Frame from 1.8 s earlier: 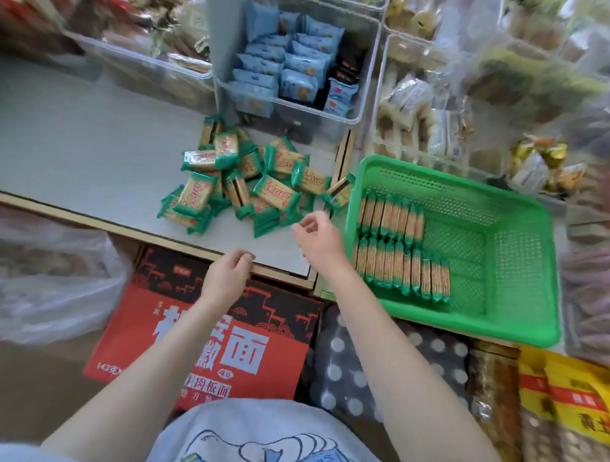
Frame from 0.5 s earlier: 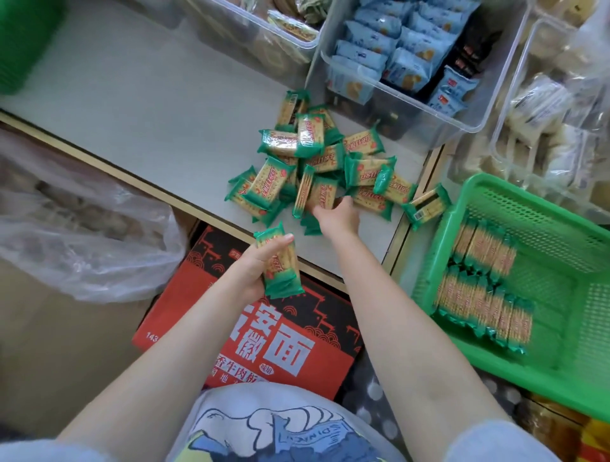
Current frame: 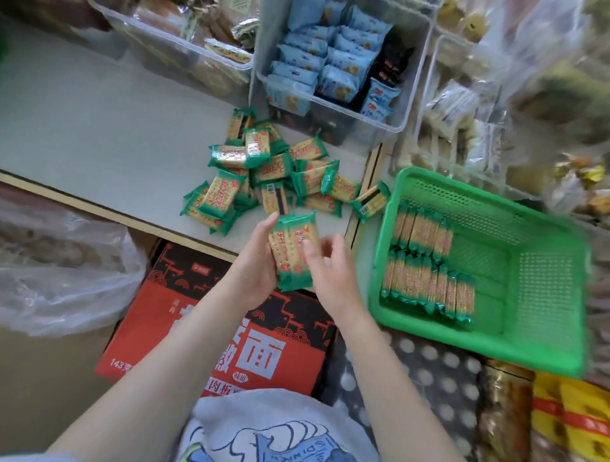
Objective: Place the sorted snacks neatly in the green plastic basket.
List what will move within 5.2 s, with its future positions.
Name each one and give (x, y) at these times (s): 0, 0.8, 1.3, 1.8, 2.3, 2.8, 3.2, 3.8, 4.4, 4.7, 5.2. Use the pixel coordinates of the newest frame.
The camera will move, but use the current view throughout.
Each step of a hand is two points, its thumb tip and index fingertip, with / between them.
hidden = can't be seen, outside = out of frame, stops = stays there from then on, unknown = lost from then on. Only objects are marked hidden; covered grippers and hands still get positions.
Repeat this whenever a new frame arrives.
green-edged cracker packet: (304, 246) (490, 243) (465, 244) (474, 245) hidden hidden hidden hidden hidden hidden hidden
green-edged cracker packet: (274, 199) (274, 199) (274, 199) (274, 199) (273, 205) (185, 244) (168, 257) (261, 255) (436, 306) (503, 297) (500, 255)
green-edged cracker packet: (282, 224) (282, 224) (282, 224) (282, 224) (282, 224) (213, 274) (194, 282) (268, 270) (423, 311) (492, 302) (505, 259)
green-edged cracker packet: (221, 193) (221, 193) (221, 193) (221, 193) (221, 193) (221, 193) (222, 194) (292, 232) (449, 300) (513, 289) (487, 249)
left hand: (280, 216)/(304, 231) (414, 272)/(394, 233) (414, 271)/(396, 231) (283, 261)/(270, 237) (243, 263)/(237, 246) (201, 235)/(209, 239) (178, 243)/(182, 247) (253, 218)/(278, 229) (477, 266)/(452, 274) (482, 269)/(458, 240) (418, 260)/(401, 223)
right hand: (304, 231)/(310, 240) (474, 240)/(510, 242) (454, 240)/(486, 243) (333, 226)/(335, 236) (263, 221)/(289, 222) (243, 196)/(253, 219) (201, 208)/(229, 211) (271, 246)/(284, 238) (439, 306)/(425, 288) (499, 291)/(536, 282) (483, 247)/(516, 259)

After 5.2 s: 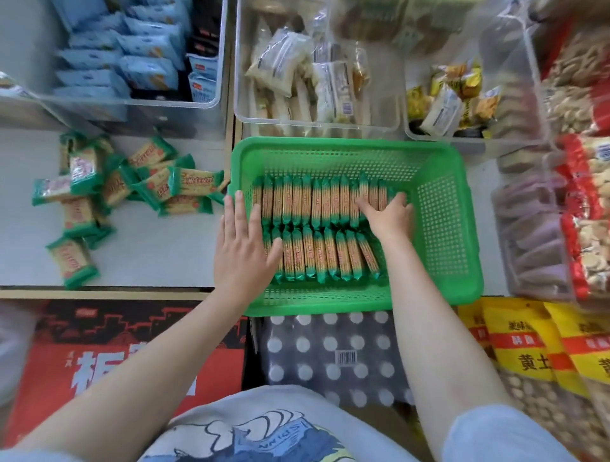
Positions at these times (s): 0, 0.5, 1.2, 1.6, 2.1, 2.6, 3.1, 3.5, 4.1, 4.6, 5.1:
green-edged cracker packet: (196, 182) (196, 182) (154, 185) (103, 228) (17, 268) (17, 268) (139, 267) (22, 321) (7, 321) (244, 299) (397, 250)
green-edged cracker packet: (160, 185) (160, 185) (160, 185) (160, 185) (155, 215) (124, 207) (106, 295) (98, 316) (84, 310) (262, 286) (405, 246)
green-edged cracker packet: (185, 205) (185, 205) (185, 205) (185, 205) (185, 205) (185, 205) (185, 205) (168, 236) (121, 276) (275, 267) (385, 248)
left hand: (277, 235)/(250, 201) (281, 235)/(257, 203) (151, 284)/(133, 257) (150, 283)/(133, 256) (151, 284)/(135, 258) (91, 239)/(135, 246) (98, 281)/(107, 280) (100, 293)/(92, 282) (95, 271)/(98, 251) (262, 223)/(261, 209) (299, 268)/(282, 246)
right hand: (358, 196)/(403, 196) (367, 206)/(408, 207) (181, 207)/(193, 165) (141, 224)/(184, 187) (142, 217)/(175, 191) (115, 208)/(132, 208) (171, 262)/(208, 242) (140, 242)/(175, 222) (88, 279)/(106, 270) (254, 268)/(277, 242) (377, 261)/(426, 239)

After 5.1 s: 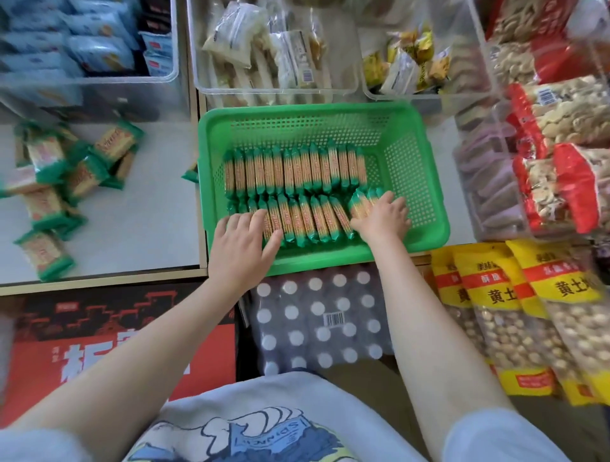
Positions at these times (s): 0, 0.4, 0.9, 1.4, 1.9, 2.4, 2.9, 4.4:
green-edged cracker packet: (367, 203) (362, 208) (352, 206) (350, 205) (314, 209) hidden hidden hidden
green-edged cracker packet: (376, 201) (373, 205) (364, 204) (361, 203) (323, 208) hidden hidden hidden
green-edged cracker packet: (358, 208) (353, 212) (343, 211) (341, 210) (305, 210) hidden hidden hidden
green-edged cracker packet: (193, 173) (193, 173) (193, 173) (193, 173) (193, 173) (195, 158) (20, 262) outside
green-edged cracker packet: (44, 253) (44, 253) (44, 253) (44, 253) (44, 253) (44, 253) (44, 253) outside
green-edged cracker packet: (44, 205) (44, 205) (44, 205) (44, 205) (44, 205) (44, 205) (44, 205) (59, 246)
left hand: (277, 230)/(259, 214) (274, 231)/(259, 220) (273, 231)/(260, 228) (272, 231)/(260, 228) (141, 265)/(123, 250) (123, 258)/(110, 239) (35, 249)/(50, 249) (2, 273)/outside
right hand: (352, 221)/(395, 195) (345, 211)/(393, 195) (336, 209)/(385, 198) (331, 210)/(382, 196) (164, 208)/(176, 198) (188, 182)/(193, 168) (64, 219)/(61, 209) (46, 259)/(84, 245)

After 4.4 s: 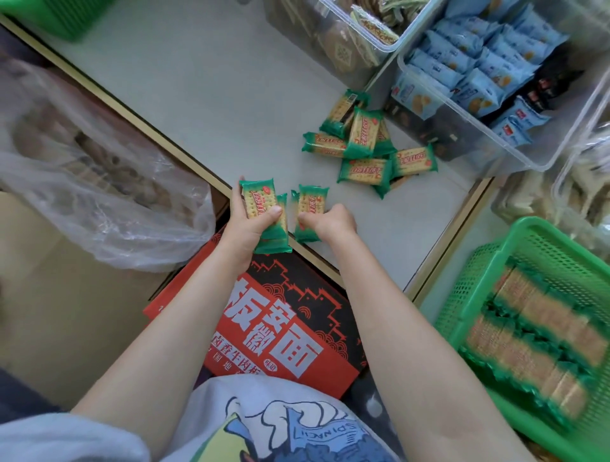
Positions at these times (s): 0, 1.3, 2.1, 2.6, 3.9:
green-edged cracker packet: (273, 227) (262, 256) outside outside hidden
green-edged cracker packet: (260, 205) (265, 239) (594, 410) outside hidden
green-edged cracker packet: (311, 210) (326, 225) outside outside hidden
left hand: (280, 212)/(245, 181) (266, 235)/(253, 201) outside/(604, 369) (545, 380)/(510, 387) (528, 369)/(498, 376)
right hand: (296, 212)/(320, 218) (309, 205)/(318, 218) outside outside outside

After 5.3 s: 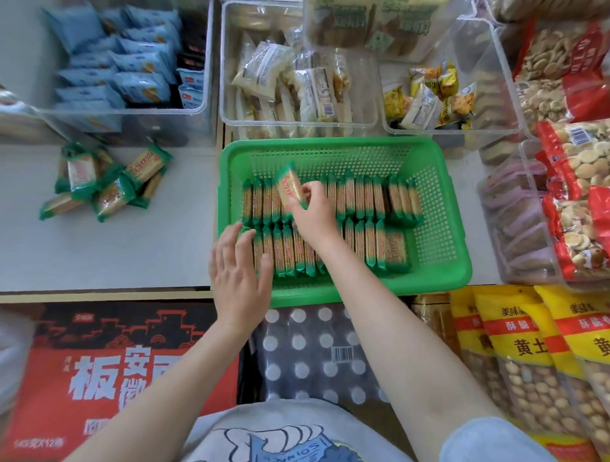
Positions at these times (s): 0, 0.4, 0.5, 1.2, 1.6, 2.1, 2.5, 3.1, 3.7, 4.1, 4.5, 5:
green-edged cracker packet: (146, 165) (146, 165) (146, 165) (146, 165) (146, 165) (146, 165) (136, 174) (102, 225) (121, 250) (124, 263) (75, 281) (246, 263)
green-edged cracker packet: (113, 197) (113, 197) (113, 197) (113, 197) (113, 197) (113, 197) (113, 197) (94, 222) (114, 239) (127, 245) (90, 264) (253, 256)
green-edged cracker packet: (151, 188) (151, 188) (151, 188) (151, 188) (151, 188) (151, 188) (151, 188) (123, 209) (145, 235) (157, 259) (141, 277) (258, 256)
left hand: (263, 253)/(253, 237) (307, 268)/(297, 264) (324, 272)/(310, 284) (323, 270)/(311, 291) (164, 243)/(172, 242) (98, 257)/(77, 244) (95, 257)/(81, 246) (87, 253)/(79, 244) (89, 253)/(87, 246) (117, 261)/(115, 256) (67, 254)/(106, 258) (255, 214)/(276, 243)
right hand: (293, 198)/(301, 193) (362, 213)/(362, 220) (397, 225)/(407, 231) (371, 242)/(380, 247) (235, 210)/(245, 216) (141, 174)/(159, 183) (115, 181)/(146, 178) (95, 227)/(103, 197) (112, 259)/(136, 231) (117, 276)/(141, 252) (121, 265)/(127, 262) (264, 236)/(268, 231)

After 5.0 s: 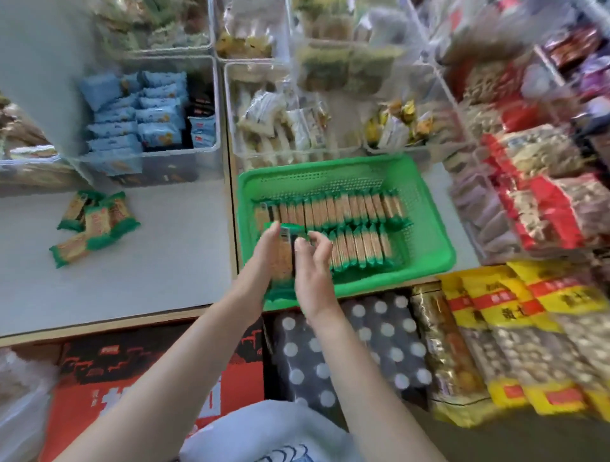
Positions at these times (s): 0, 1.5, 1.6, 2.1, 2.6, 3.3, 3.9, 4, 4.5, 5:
green-edged cracker packet: (282, 259) (403, 241) (405, 241) hidden hidden hidden hidden hidden hidden hidden
green-edged cracker packet: (284, 255) (409, 240) (410, 240) hidden hidden hidden hidden hidden hidden hidden
green-edged cracker packet: (288, 255) (393, 244) (394, 244) hidden hidden hidden hidden hidden hidden hidden
green-edged cracker packet: (98, 227) (98, 227) (98, 227) (98, 227) (98, 227) (90, 213) (67, 256) (66, 256) (56, 211) (74, 232)
green-edged cracker packet: (120, 213) (120, 213) (120, 213) (120, 213) (120, 213) (111, 214) (78, 250) (76, 250) (71, 210) (86, 226)
green-edged cracker packet: (71, 250) (71, 250) (71, 250) (71, 250) (71, 250) (71, 250) (80, 243) (79, 242) (79, 208) (91, 220)
green-edged cracker packet: (79, 211) (79, 211) (79, 211) (79, 211) (79, 211) (79, 211) (79, 211) (79, 211) (79, 193) (88, 208)
left hand: (287, 218)/(302, 242) (342, 261)/(335, 285) (342, 261)/(334, 286) (252, 249)/(259, 258) (70, 293)/(43, 293) (55, 289)/(52, 294) (55, 288)/(51, 294) (56, 289)/(52, 294) stops
right hand: (296, 234)/(295, 233) (393, 233)/(419, 226) (395, 232)/(410, 230) (348, 226)/(353, 225) (119, 228)/(134, 221) (90, 225)/(110, 206) (53, 266)/(83, 242) (50, 265)/(78, 253) (32, 203)/(86, 187) (55, 235)/(99, 202)

